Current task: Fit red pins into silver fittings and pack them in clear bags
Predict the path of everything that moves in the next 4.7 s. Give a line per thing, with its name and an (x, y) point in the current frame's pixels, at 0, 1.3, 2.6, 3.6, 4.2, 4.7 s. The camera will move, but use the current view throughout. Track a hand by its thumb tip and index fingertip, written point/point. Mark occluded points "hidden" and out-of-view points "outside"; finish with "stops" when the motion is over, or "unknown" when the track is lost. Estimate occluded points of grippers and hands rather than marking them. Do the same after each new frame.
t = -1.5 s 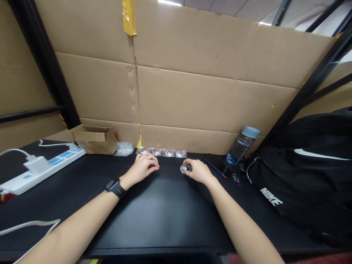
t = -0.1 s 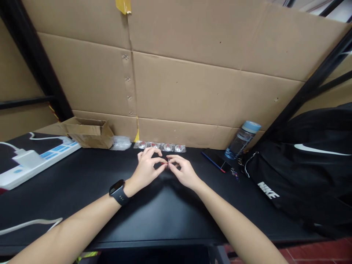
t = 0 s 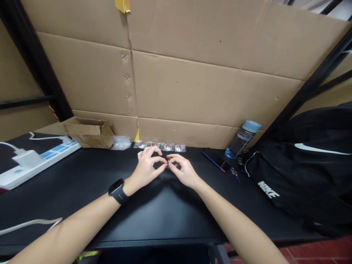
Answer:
silver disc fitting: (168, 163) (171, 184) stops
silver disc fitting: hidden (183, 163) (181, 157) (167, 161) (167, 162) (166, 164)
red pin: (166, 163) (173, 181) stops
red pin: hidden hidden (151, 158) (165, 161) (165, 162) (165, 165)
left hand: (164, 163)/(165, 163) (143, 165)/(143, 164) (153, 158)/(152, 158) (164, 161)/(165, 161) (164, 160)/(164, 161) (165, 166)/(167, 161)
right hand: (170, 165)/(168, 168) (185, 168)/(180, 159) (181, 163)/(178, 154) (166, 170)/(169, 155) (168, 164)/(167, 162) (169, 167)/(169, 169)

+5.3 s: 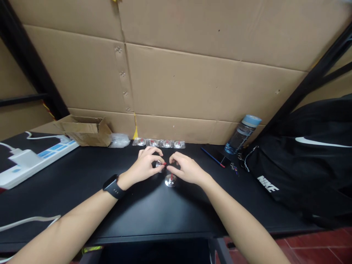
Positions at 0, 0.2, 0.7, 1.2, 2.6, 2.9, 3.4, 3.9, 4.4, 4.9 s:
silver disc fitting: (170, 180) (170, 182) (169, 157) (167, 159) (175, 152) (180, 149) (185, 150) (188, 167) (181, 173) (173, 171)
silver disc fitting: (160, 166) (160, 166) (165, 160) (166, 159) (173, 153) (179, 149) (183, 151) (187, 169) (180, 174) hidden
red pin: (172, 176) (172, 176) (173, 158) hidden hidden hidden (188, 149) (189, 166) (182, 171) hidden
red pin: (164, 165) (160, 165) (163, 159) (164, 158) (169, 153) (174, 150) (179, 152) hidden hidden hidden
small clear plastic bag: hidden hidden hidden hidden (121, 135) (147, 142) (180, 173) (173, 169) stops
left hand: (164, 166)/(164, 166) (163, 165)/(163, 166) (164, 159)/(164, 160) (165, 157)/(164, 158) (121, 140)/(118, 142) (148, 149)/(145, 152) (177, 190)/(177, 179) (174, 192)/(181, 182) (173, 195)/(182, 183) (169, 196)/(180, 185)
right hand: (170, 170)/(169, 167) (174, 181)/(171, 178) (174, 158)/(173, 160) (170, 158)/(171, 157) (177, 151)/(175, 144) (180, 150)/(179, 141) (182, 154)/(179, 143) (189, 176)/(184, 170) (184, 181)/(180, 172) (175, 174)/(172, 162)

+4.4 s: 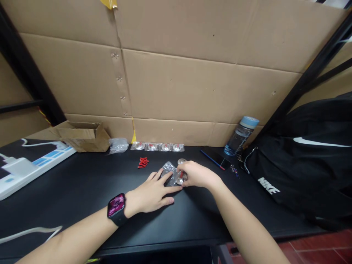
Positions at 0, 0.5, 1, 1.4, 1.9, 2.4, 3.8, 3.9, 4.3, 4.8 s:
silver disc fitting: (180, 177) (173, 176) (170, 168) (169, 168) (169, 162) (167, 166) (166, 156) (166, 152) hidden hidden
small clear plastic bag: (172, 174) (170, 177) (167, 175) (172, 176) (170, 165) (167, 168) (161, 158) (160, 153) (160, 146) (165, 148)
left hand: (173, 200)/(182, 187) (168, 202)/(180, 189) (163, 190)/(172, 185) (165, 177)/(166, 171) (162, 165)/(161, 169) (161, 168)/(161, 166) (159, 162)/(159, 164) (154, 161)/(154, 163) (138, 154)/(139, 155) (144, 161)/(145, 160)
right hand: (184, 186)/(179, 176) (174, 178)/(171, 166) (172, 174)/(169, 160) (179, 176)/(177, 168) (176, 164)/(177, 167) (176, 168)/(170, 162) (171, 158)/(171, 160) (171, 154)/(171, 156) (165, 144)/(167, 144) (168, 148)/(169, 146)

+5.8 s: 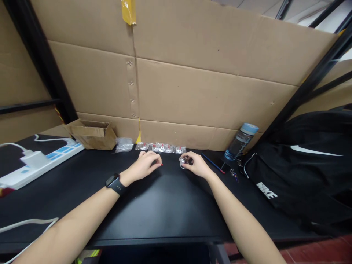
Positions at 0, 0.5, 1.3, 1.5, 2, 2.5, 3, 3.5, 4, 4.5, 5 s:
silver disc fitting: (183, 161) (167, 163) (167, 164) (167, 164) (167, 164) (165, 169) (172, 177) stops
silver disc fitting: hidden hidden hidden hidden hidden hidden (183, 164) (184, 163) (184, 164) (183, 161) (171, 162)
red pin: (161, 164) (165, 162) (165, 164) (166, 164) (166, 165) (169, 169) (174, 174) stops
left hand: (161, 164)/(160, 165) (165, 161)/(164, 157) (164, 162)/(165, 163) (164, 162)/(164, 164) (164, 162)/(166, 160) (164, 172)/(166, 161) (146, 165)/(146, 164) (152, 166)/(149, 168) (159, 164)/(158, 167) (165, 164)/(167, 165) (167, 162)/(167, 162)
right hand: (183, 165)/(181, 158) (168, 170)/(170, 158) (166, 170)/(170, 160) (168, 167)/(169, 163) (168, 166)/(168, 168) (173, 168)/(172, 169) (182, 169)/(179, 162) (184, 168)/(181, 163) (184, 168)/(181, 164) (183, 166)/(180, 159) (171, 169)/(173, 157)

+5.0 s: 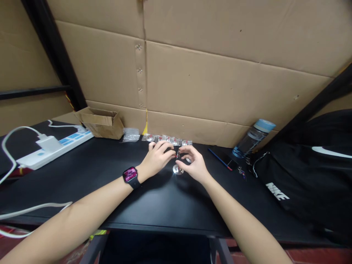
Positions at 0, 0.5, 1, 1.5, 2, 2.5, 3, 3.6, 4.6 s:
silver disc fitting: (178, 155) (176, 155) (176, 154) (176, 155) (176, 155) (173, 161) (172, 166) (166, 169) (166, 170)
red pin: (175, 155) (173, 155) (173, 155) (174, 155) (174, 156) (175, 162) (173, 164) (167, 169) (167, 168)
small clear plastic bag: hidden hidden hidden hidden hidden hidden hidden (134, 137) (183, 154)
left hand: (173, 155)/(174, 155) (173, 155)/(174, 155) (173, 154)/(173, 155) (174, 155)/(173, 156) (173, 156)/(174, 156) (175, 162)/(176, 155) (174, 165)/(173, 165) (136, 142)/(136, 138) (170, 170)/(170, 170)
right hand: (178, 162)/(180, 150) (176, 163)/(179, 152) (175, 161)/(177, 154) (177, 158)/(175, 157) (176, 159)/(175, 159) (178, 162)/(178, 163) (178, 163)/(177, 165) (181, 164)/(179, 161) (182, 169)/(180, 170)

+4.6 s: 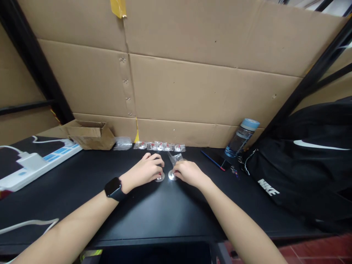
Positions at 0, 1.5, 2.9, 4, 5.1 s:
silver disc fitting: (172, 175) (174, 156) (185, 172) (173, 167) hidden
silver disc fitting: (159, 177) (172, 156) (184, 174) hidden hidden
red pin: (174, 172) hidden (185, 169) hidden hidden
red pin: (159, 175) (168, 155) hidden hidden hidden
small clear plastic bag: (175, 158) hidden (172, 169) (169, 171) (168, 160)
left hand: (163, 177)/(163, 177) (164, 159)/(164, 158) (169, 195)/(177, 180) (164, 195)/(175, 184) (162, 166)/(157, 160)
right hand: (176, 174)/(174, 175) (175, 160)/(173, 149) (182, 183)/(186, 174) (172, 168)/(171, 161) (176, 166)/(177, 157)

